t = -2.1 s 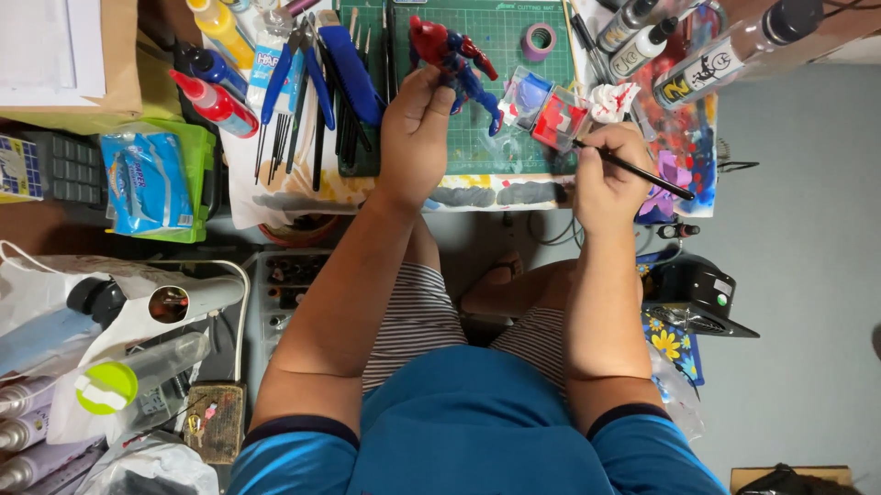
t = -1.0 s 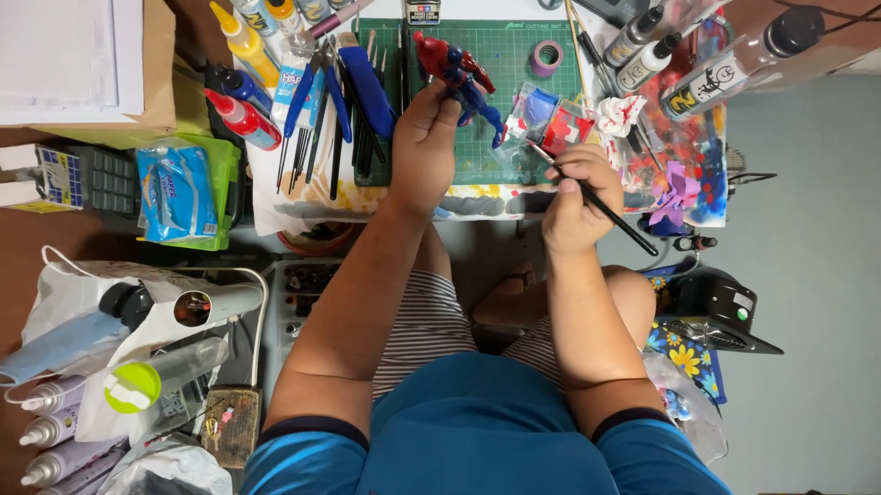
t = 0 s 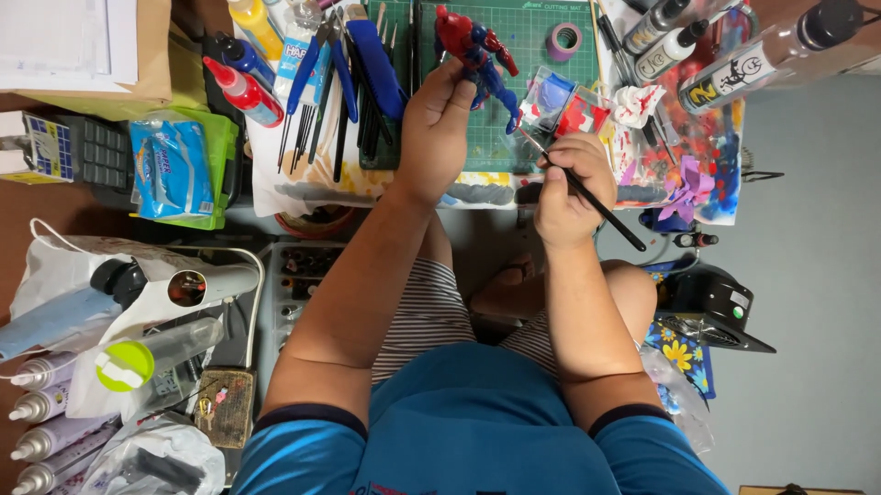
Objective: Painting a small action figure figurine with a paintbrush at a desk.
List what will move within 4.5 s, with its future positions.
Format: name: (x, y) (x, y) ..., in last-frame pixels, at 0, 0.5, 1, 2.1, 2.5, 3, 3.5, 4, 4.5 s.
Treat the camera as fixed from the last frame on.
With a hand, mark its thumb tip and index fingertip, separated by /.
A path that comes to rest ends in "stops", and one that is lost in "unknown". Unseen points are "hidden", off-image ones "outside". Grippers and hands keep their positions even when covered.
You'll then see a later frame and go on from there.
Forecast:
red and blue action figure: (476, 58) (476, 58) (480, 58) (482, 69) stops
black fine-tip paintbrush: (584, 191) (585, 193) (631, 184) (581, 187) (556, 180) (547, 177) (542, 179) stops
left hand: (470, 81)/(490, 68) (469, 83)/(489, 67) (471, 88)/(482, 60) (488, 100)/(482, 100) stops
right hand: (557, 163)/(553, 160) (556, 166)/(551, 164) (615, 160)/(614, 156) (551, 159)/(551, 157) (529, 155)/(530, 155) (517, 156)/(519, 151) stops

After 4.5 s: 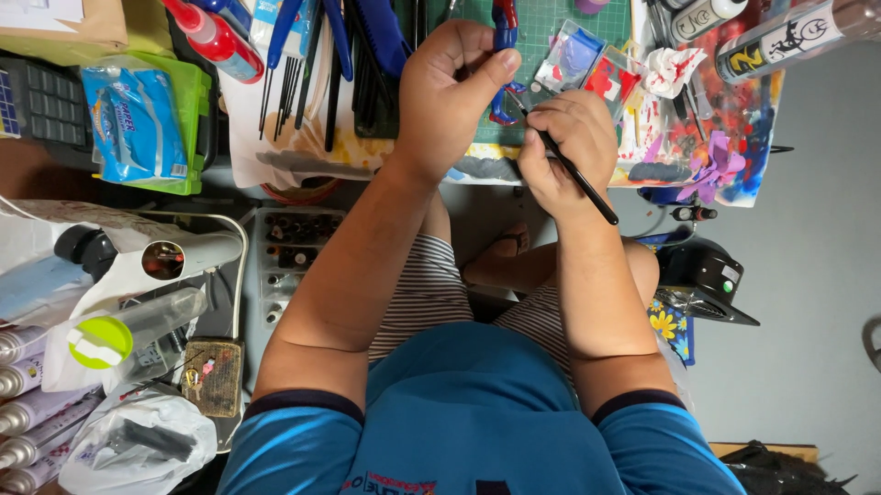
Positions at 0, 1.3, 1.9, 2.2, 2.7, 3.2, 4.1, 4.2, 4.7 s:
black fine-tip paintbrush: (560, 157) (563, 158) (565, 157) (569, 159) (566, 155) (638, 159) (613, 166) (590, 159) (572, 151)
right hand: (532, 130)/(532, 122) (534, 129)/(535, 122) (535, 131)/(537, 124) (537, 133)/(538, 127) (537, 128)/(537, 122) (610, 127)/(610, 125) (580, 137)/(577, 135) (561, 133)/(557, 130) (539, 124)/(540, 121)

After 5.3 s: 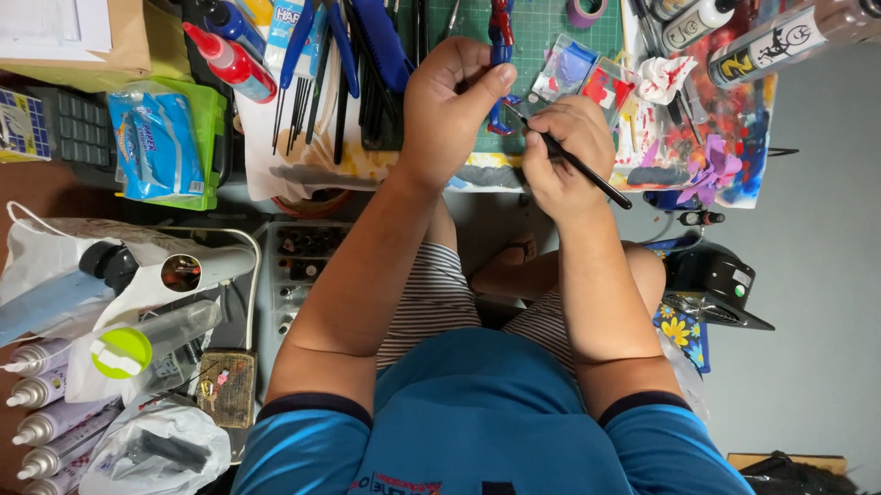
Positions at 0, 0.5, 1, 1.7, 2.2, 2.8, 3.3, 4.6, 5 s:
black fine-tip paintbrush: (569, 157) (571, 157) (572, 157) (574, 156) (579, 161) (671, 151) (627, 162) (573, 157) (575, 157)
right hand: (534, 130)/(534, 127) (539, 130)/(537, 127) (539, 130)/(538, 126) (545, 129)/(543, 130) (551, 133)/(549, 133) (636, 121)/(630, 125) (594, 130)/(589, 132) (541, 130)/(541, 128) (545, 130)/(545, 128)

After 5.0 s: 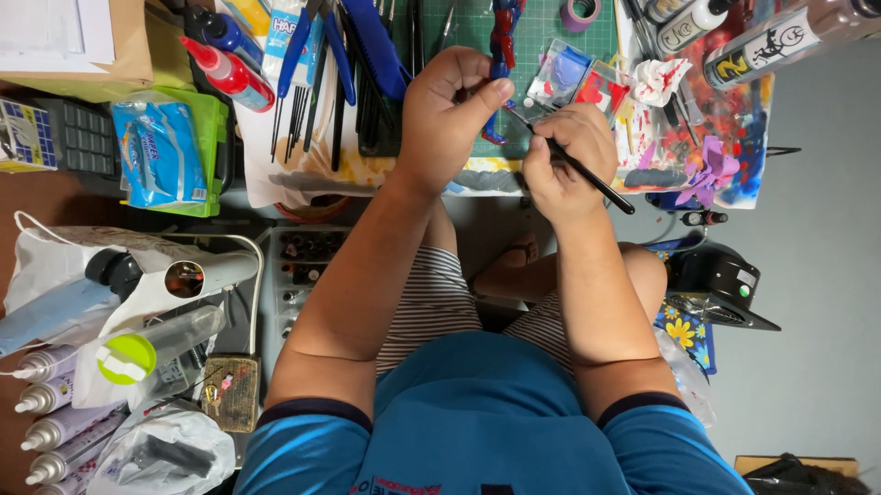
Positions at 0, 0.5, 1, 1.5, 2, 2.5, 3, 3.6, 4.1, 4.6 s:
red and blue action figure: (501, 52) (501, 52) (501, 51) (500, 51) (500, 51) (500, 52) (513, 44) (506, 34) (501, 27) (493, 36)
black fine-tip paintbrush: (570, 161) (574, 160) (574, 159) (571, 160) (576, 159) (621, 171) (695, 166) (655, 138) (679, 164) (610, 155)
left hand: (505, 84)/(493, 83) (505, 84)/(492, 84) (504, 85)/(491, 82) (504, 85)/(492, 81) (503, 83)/(490, 81) (501, 84)/(502, 73) (503, 91)/(512, 80) (493, 78)/(507, 60) (487, 74)/(505, 69) (494, 75)/(494, 66)
right hand: (539, 134)/(540, 133) (545, 133)/(544, 133) (547, 131)/(546, 133) (541, 135)/(542, 133) (549, 130)/(545, 132) (591, 140)/(585, 139) (665, 131)/(668, 135) (620, 121)/(616, 122) (648, 133)/(648, 133) (580, 129)/(573, 128)

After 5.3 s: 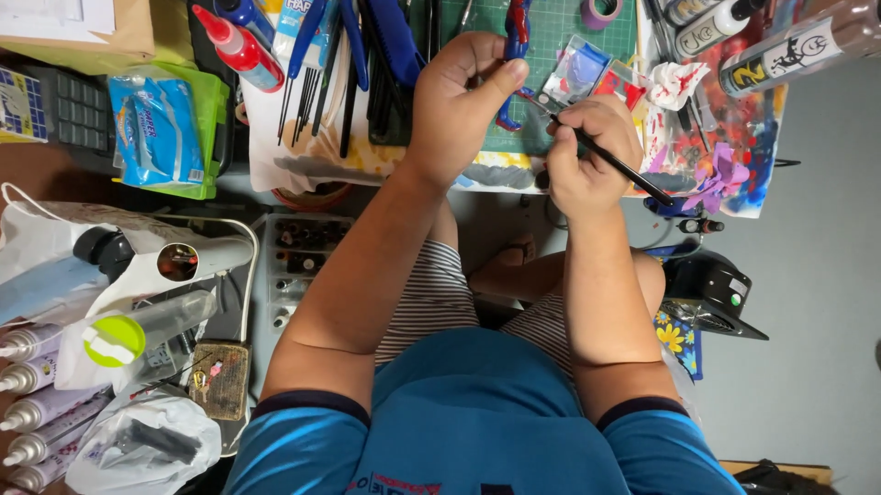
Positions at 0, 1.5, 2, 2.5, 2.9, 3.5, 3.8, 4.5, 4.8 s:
red and blue action figure: (516, 36) (516, 37) (518, 37) (518, 38) (517, 36) (516, 36) (517, 36) (526, 21) (535, 24)
black fine-tip paintbrush: (597, 150) (596, 153) (589, 155) (581, 156) (584, 153) (586, 154) (588, 155) (688, 184) (731, 185)
right hand: (568, 123)/(564, 122) (568, 125)/(561, 125) (557, 128)/(553, 124) (547, 128)/(545, 123) (554, 126)/(552, 123) (554, 127)/(553, 124) (560, 127)/(555, 126) (673, 156)/(671, 154) (710, 147)/(708, 149)

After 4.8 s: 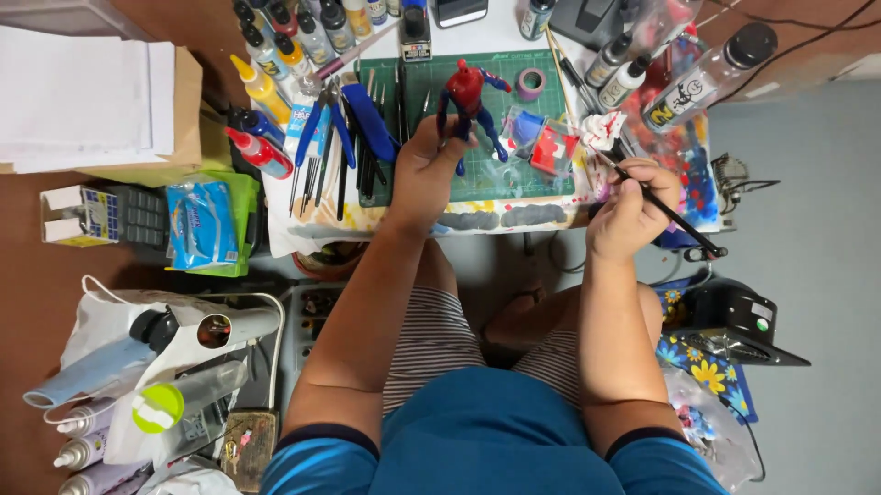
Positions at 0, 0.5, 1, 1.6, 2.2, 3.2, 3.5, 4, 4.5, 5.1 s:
black fine-tip paintbrush: (657, 202) (643, 177) (624, 180) (626, 191) (555, 216) (507, 234) stops
left hand: (466, 135)/(469, 129) (448, 127)/(466, 122) (441, 128)/(449, 116) (484, 140)/(471, 128) (474, 140)/(469, 129) (471, 142)/(464, 135) stops
right hand: (630, 175)/(632, 176) (620, 160)/(627, 153) (588, 166)/(586, 162) (595, 174)/(591, 169) (529, 200)/(529, 194) (478, 215)/(484, 210) (476, 214)/(482, 210) (475, 214)/(480, 210) (479, 213)/(484, 210) (483, 211)/(488, 210)

